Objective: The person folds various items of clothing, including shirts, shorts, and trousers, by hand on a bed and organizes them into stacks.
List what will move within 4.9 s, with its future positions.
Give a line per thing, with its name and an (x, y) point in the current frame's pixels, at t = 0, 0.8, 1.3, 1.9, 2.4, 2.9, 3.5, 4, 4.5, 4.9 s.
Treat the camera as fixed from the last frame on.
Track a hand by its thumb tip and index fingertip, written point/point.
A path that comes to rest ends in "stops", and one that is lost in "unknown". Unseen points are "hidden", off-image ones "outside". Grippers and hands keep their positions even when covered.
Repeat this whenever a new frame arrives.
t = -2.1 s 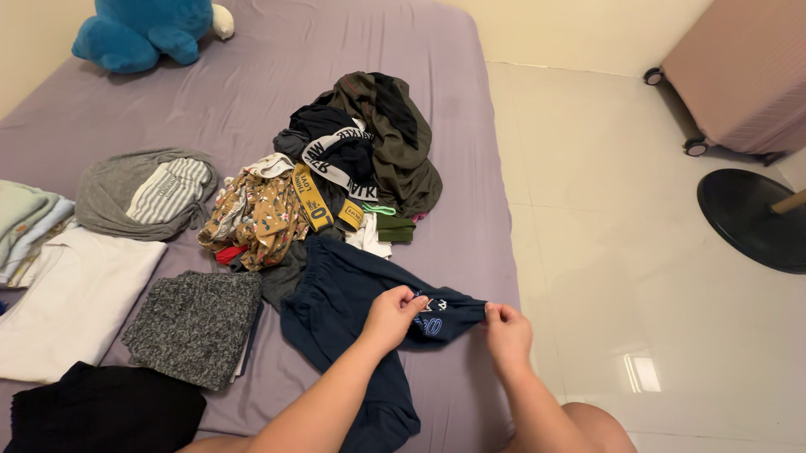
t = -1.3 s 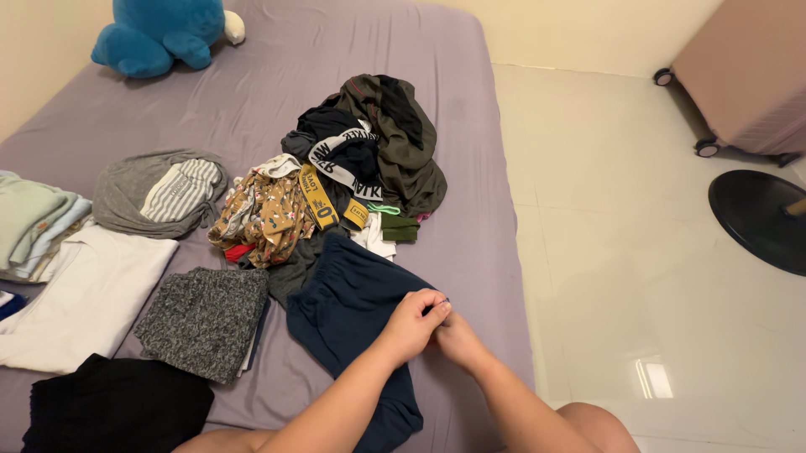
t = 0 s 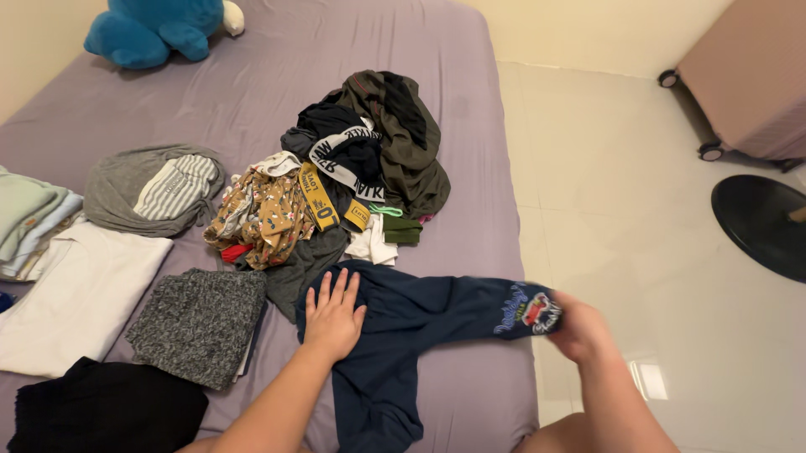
navy blue child's trousers: (393, 322) (396, 298) (394, 285) (403, 306) (411, 308) (420, 329) (423, 342) (416, 318) (418, 323) (421, 323)
left hand: (362, 308)/(354, 275) (350, 224)/(336, 202) (336, 290)/(322, 268) (326, 341)/(310, 325) (313, 335)/(300, 319) (297, 349)/(293, 339) (339, 294)/(331, 288) (300, 272)/(291, 270) (327, 283)/(301, 268) (316, 295)/(326, 284)
right hand: (553, 295)/(541, 289) (584, 284)/(586, 273) (407, 407)/(436, 380) (505, 344)/(524, 320) (564, 346)/(561, 357) (556, 368)/(559, 363) (541, 277)/(543, 280) (511, 247)/(514, 238) (517, 242)/(522, 253) (524, 220)/(533, 224)

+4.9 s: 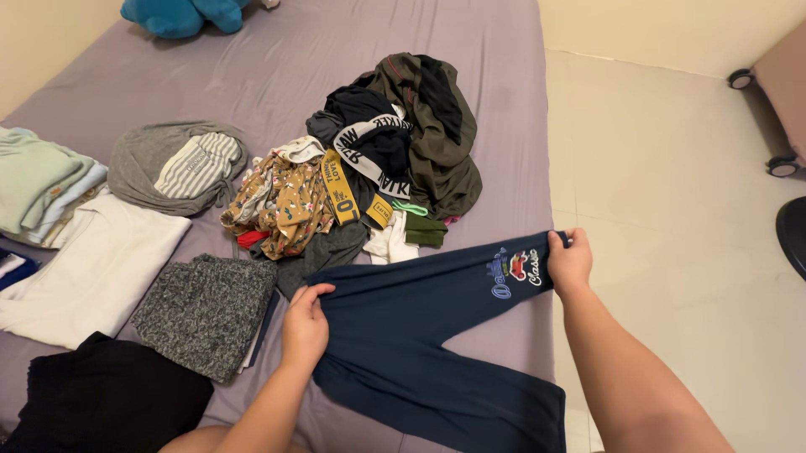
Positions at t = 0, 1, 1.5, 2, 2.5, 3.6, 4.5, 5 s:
navy blue child's trousers: (426, 337) (425, 355) (430, 306) (433, 289) (440, 257) (428, 295) stops
left hand: (316, 298)/(328, 287) (307, 438)/(312, 397) (314, 317)/(306, 309) (326, 287)/(306, 280) (303, 255)/(299, 246) (327, 295)/(302, 302) (310, 292)/(304, 279) (309, 288)/(310, 278)
right hand: (550, 235)/(559, 240) (591, 403)/(592, 383) (595, 292)/(589, 292) (533, 248)/(549, 252) (586, 235)/(578, 227) (416, 326)/(422, 332) (546, 284)/(550, 279) (539, 255)/(540, 257)

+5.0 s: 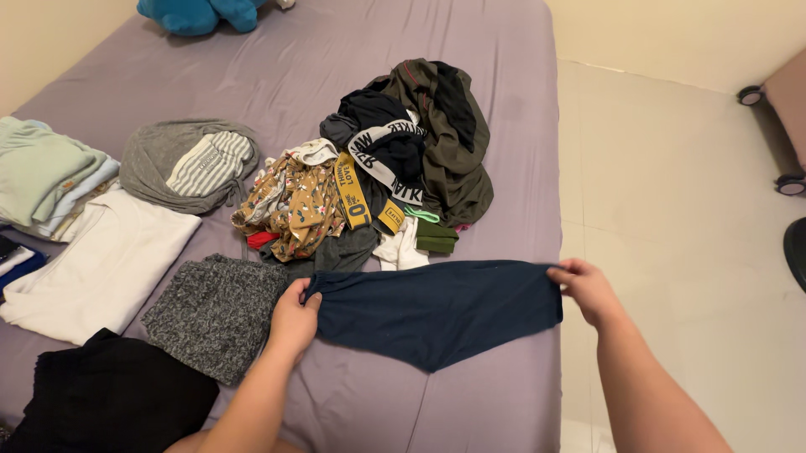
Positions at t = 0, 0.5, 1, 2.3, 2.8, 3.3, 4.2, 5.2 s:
navy blue child's trousers: (435, 310) (439, 312) (438, 307) (435, 350) (427, 337) (393, 344) (439, 342) (162, 322)
left hand: (321, 294)/(322, 284) (408, 349)/(398, 327) (450, 371)/(447, 362) (416, 436)/(431, 406) (424, 342)/(416, 348) (336, 350)/(301, 322) (456, 314)/(458, 316) (145, 330)/(93, 320)
right hand: (552, 270)/(552, 271) (548, 279)/(571, 276) (550, 290)/(568, 284) (558, 321)/(553, 325) (527, 297)/(536, 292) (416, 332)/(411, 324) (485, 348)/(505, 339) (199, 273)/(191, 259)

